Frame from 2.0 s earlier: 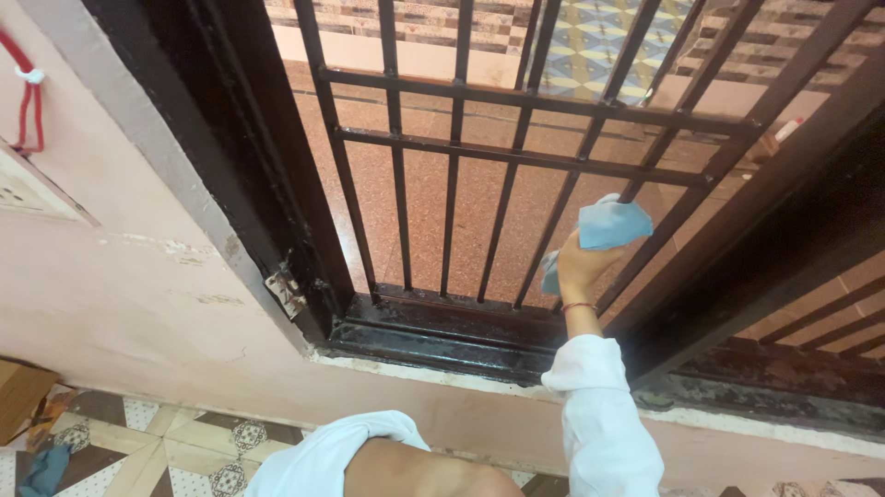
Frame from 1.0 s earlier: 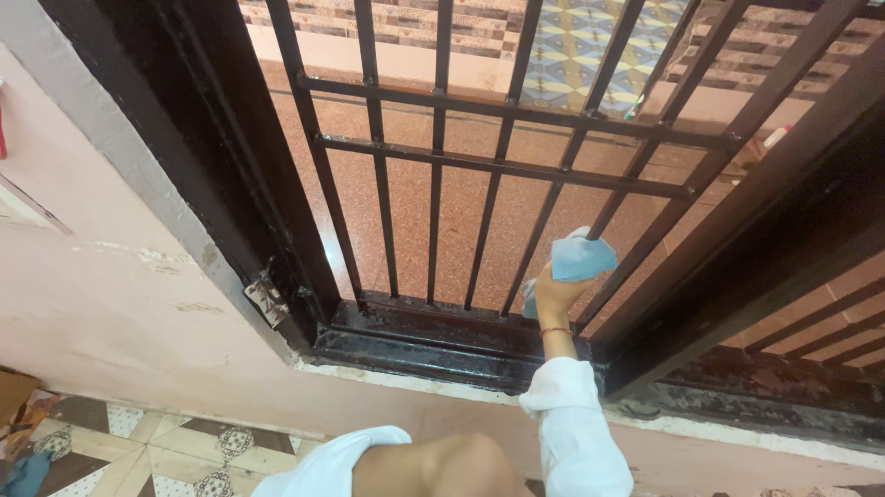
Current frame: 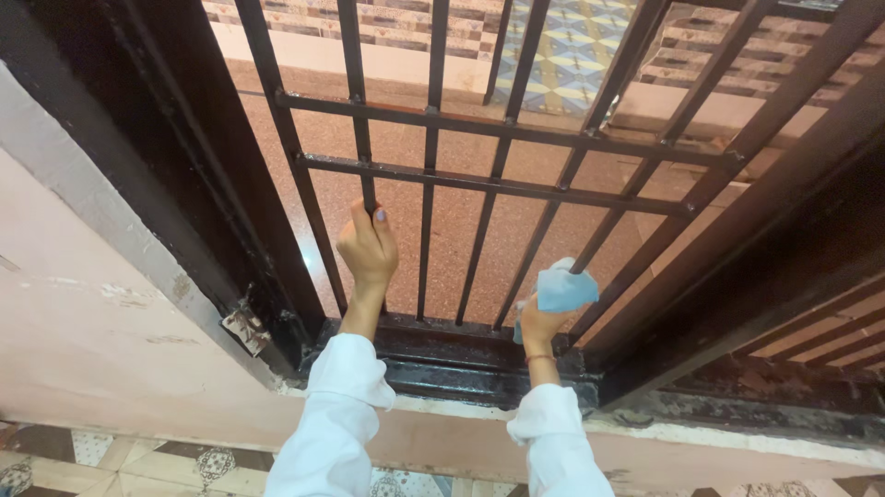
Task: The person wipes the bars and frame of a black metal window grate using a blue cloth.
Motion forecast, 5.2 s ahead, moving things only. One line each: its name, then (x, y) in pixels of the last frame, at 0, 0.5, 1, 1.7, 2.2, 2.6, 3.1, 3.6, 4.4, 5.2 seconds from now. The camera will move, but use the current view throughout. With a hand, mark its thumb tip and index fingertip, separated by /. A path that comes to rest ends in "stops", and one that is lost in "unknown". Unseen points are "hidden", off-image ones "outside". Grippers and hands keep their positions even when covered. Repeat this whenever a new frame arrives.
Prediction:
blue cloth: (564, 290) (553, 296) (599, 234) (553, 300) (538, 316) (564, 342) (658, 278) (652, 245) (596, 305) (566, 338)
right hand: (543, 284)/(571, 272) (539, 289)/(554, 280) (603, 216)/(605, 204) (553, 289)/(555, 283) (528, 310)/(533, 301) (565, 335)/(551, 338) (629, 280)/(638, 264) (632, 225)/(653, 213) (581, 300)/(610, 285) (555, 324)/(566, 309)

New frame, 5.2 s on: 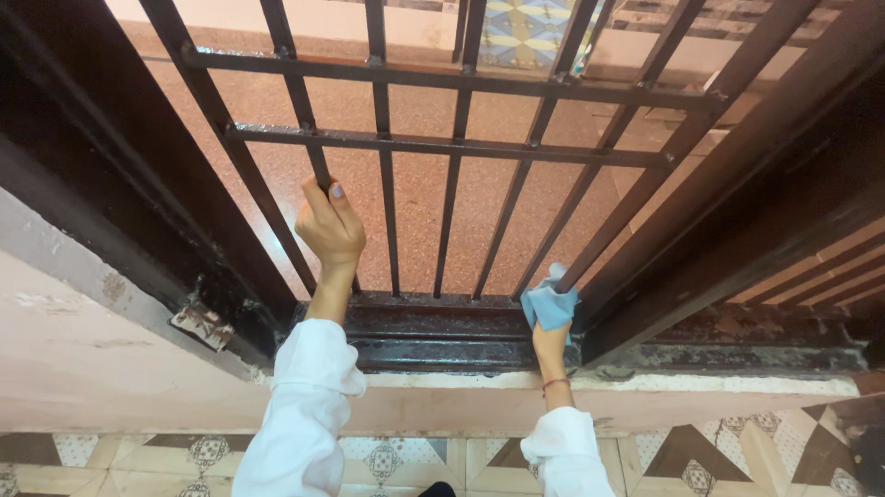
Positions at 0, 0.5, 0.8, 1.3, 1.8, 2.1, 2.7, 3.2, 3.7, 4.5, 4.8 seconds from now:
blue cloth: (550, 302) (578, 267) (677, 139) (678, 137) (676, 154) (653, 196) (650, 227) (561, 204) (388, 191) (482, 184) (605, 189)
left hand: (334, 181)/(333, 178) (331, 178)/(328, 174) (330, 180)/(329, 177) (332, 182)/(329, 176) (332, 183)/(330, 178) (331, 182)/(330, 176) (336, 182)/(332, 177) (337, 184)/(333, 176) (355, 187)/(333, 178) (336, 186)/(331, 177) (337, 183)/(336, 180)
right hand: (538, 289)/(549, 273) (579, 253)/(588, 239) (661, 138)/(689, 110) (676, 106)/(696, 89) (665, 149)/(671, 137) (644, 182)/(633, 172) (612, 217)/(620, 201) (496, 192)/(520, 157) (348, 215)/(305, 155) (447, 144)/(356, 157) (538, 166)/(477, 168)

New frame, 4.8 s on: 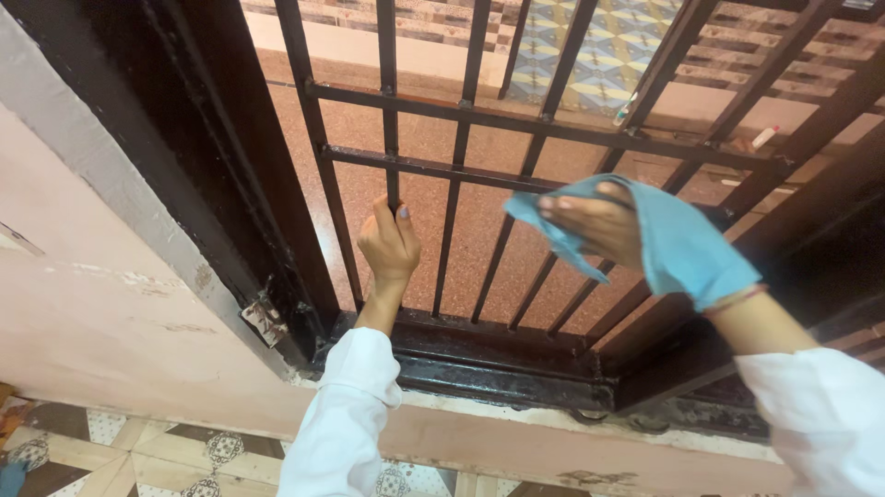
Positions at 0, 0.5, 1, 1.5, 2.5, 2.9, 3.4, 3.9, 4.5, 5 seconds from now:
blue cloth: (655, 235) (671, 225) (603, 205) (415, 176) (679, 230) (715, 245) (666, 231) (504, 192) (421, 174) (466, 183)
right hand: (591, 207)/(535, 203) (627, 193)/(556, 211) (527, 224)/(480, 197) (361, 169)/(288, 154) (611, 243)/(587, 207) (653, 264)/(643, 220) (602, 216)/(566, 201) (432, 166)/(379, 156) (337, 155)/(336, 129) (422, 184)/(413, 156)

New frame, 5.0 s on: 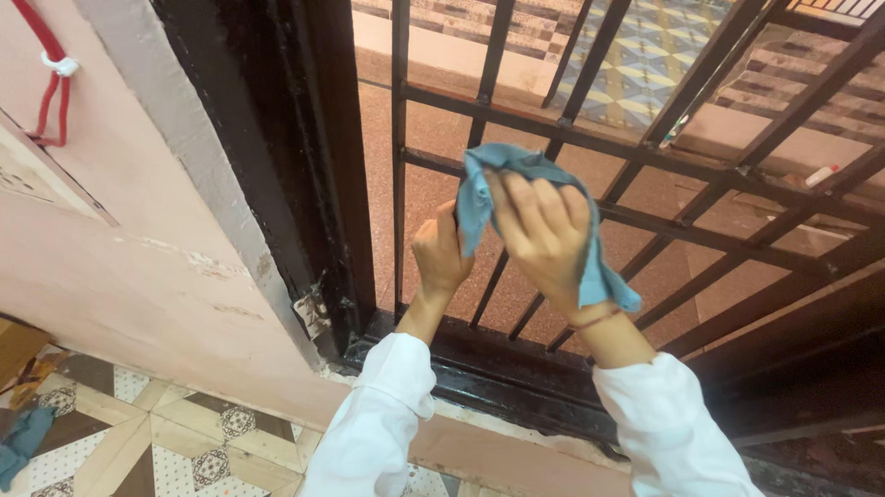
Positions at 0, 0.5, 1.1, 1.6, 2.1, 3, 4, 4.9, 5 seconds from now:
blue cloth: (542, 200) (689, 252) (759, 278) (654, 246) (442, 181) (638, 224) (570, 221) (475, 201) (485, 202)
left hand: (471, 215)/(461, 204) (467, 213)/(459, 204) (469, 214)/(464, 207) (472, 214)/(465, 205) (472, 232)/(442, 195) (465, 212)/(460, 205) (465, 214)/(462, 206) (476, 220)/(464, 208) (477, 222)/(466, 215)
right hand: (495, 196)/(492, 167) (693, 247)/(699, 229) (724, 272)/(784, 253) (593, 256)/(631, 214) (400, 207)/(430, 148) (635, 243)/(657, 212) (538, 227)/(559, 206) (440, 169)/(434, 152) (451, 181)/(444, 158)

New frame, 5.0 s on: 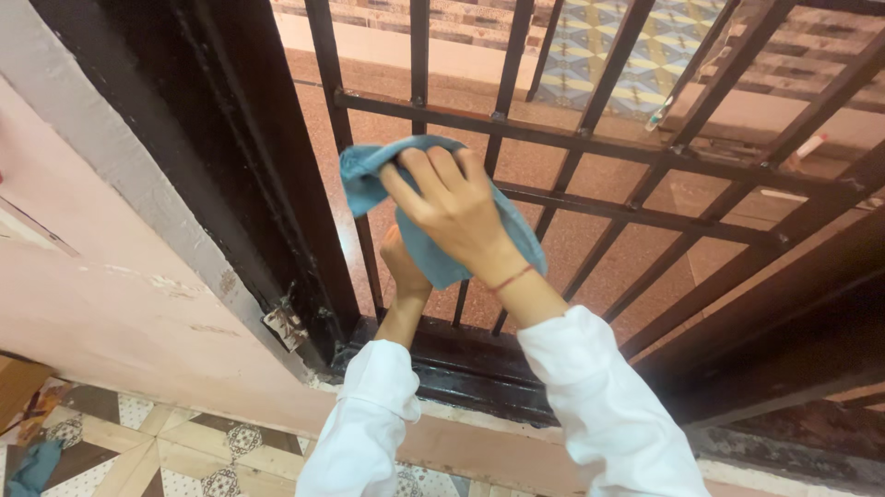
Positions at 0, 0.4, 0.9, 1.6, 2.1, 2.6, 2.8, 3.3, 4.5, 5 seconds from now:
blue cloth: (436, 200) (505, 205) (423, 183) (483, 200) (635, 232) (626, 239) (688, 262) (761, 302) (763, 227) (763, 205)
left hand: (447, 221)/(435, 215) (429, 214)/(424, 206) (445, 222)/(429, 210) (428, 214)/(419, 205) stops
right hand: (401, 182)/(389, 160) (490, 210)/(487, 188) (391, 191)/(381, 170) (484, 212)/(476, 188) (626, 227)/(627, 219) (628, 239)/(625, 226) (699, 256)/(701, 242) (812, 281)/(837, 269) (700, 181)/(768, 180) (725, 189)/(740, 171)

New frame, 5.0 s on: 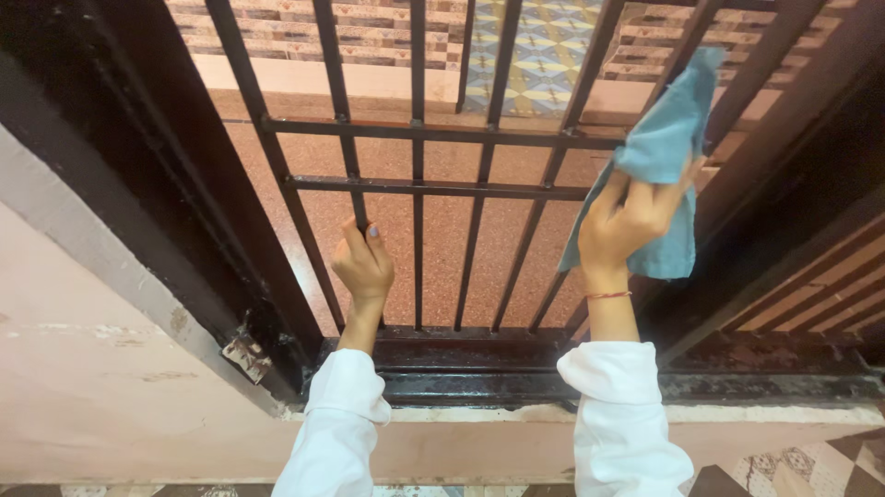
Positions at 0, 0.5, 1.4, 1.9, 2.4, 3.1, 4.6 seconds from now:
blue cloth: (653, 166) (556, 153) (369, 158) (422, 158) (618, 160) (637, 177) (398, 169)
left hand: (371, 223)/(368, 218) (375, 222)/(371, 219) (389, 232)/(376, 231) (372, 221)/(366, 215) stops
right hand: (622, 157)/(631, 140) (521, 161)/(522, 147) (304, 145)/(293, 126) (412, 158)/(384, 117) (612, 153)/(617, 124) (617, 165)/(632, 133) (361, 138)/(362, 127)

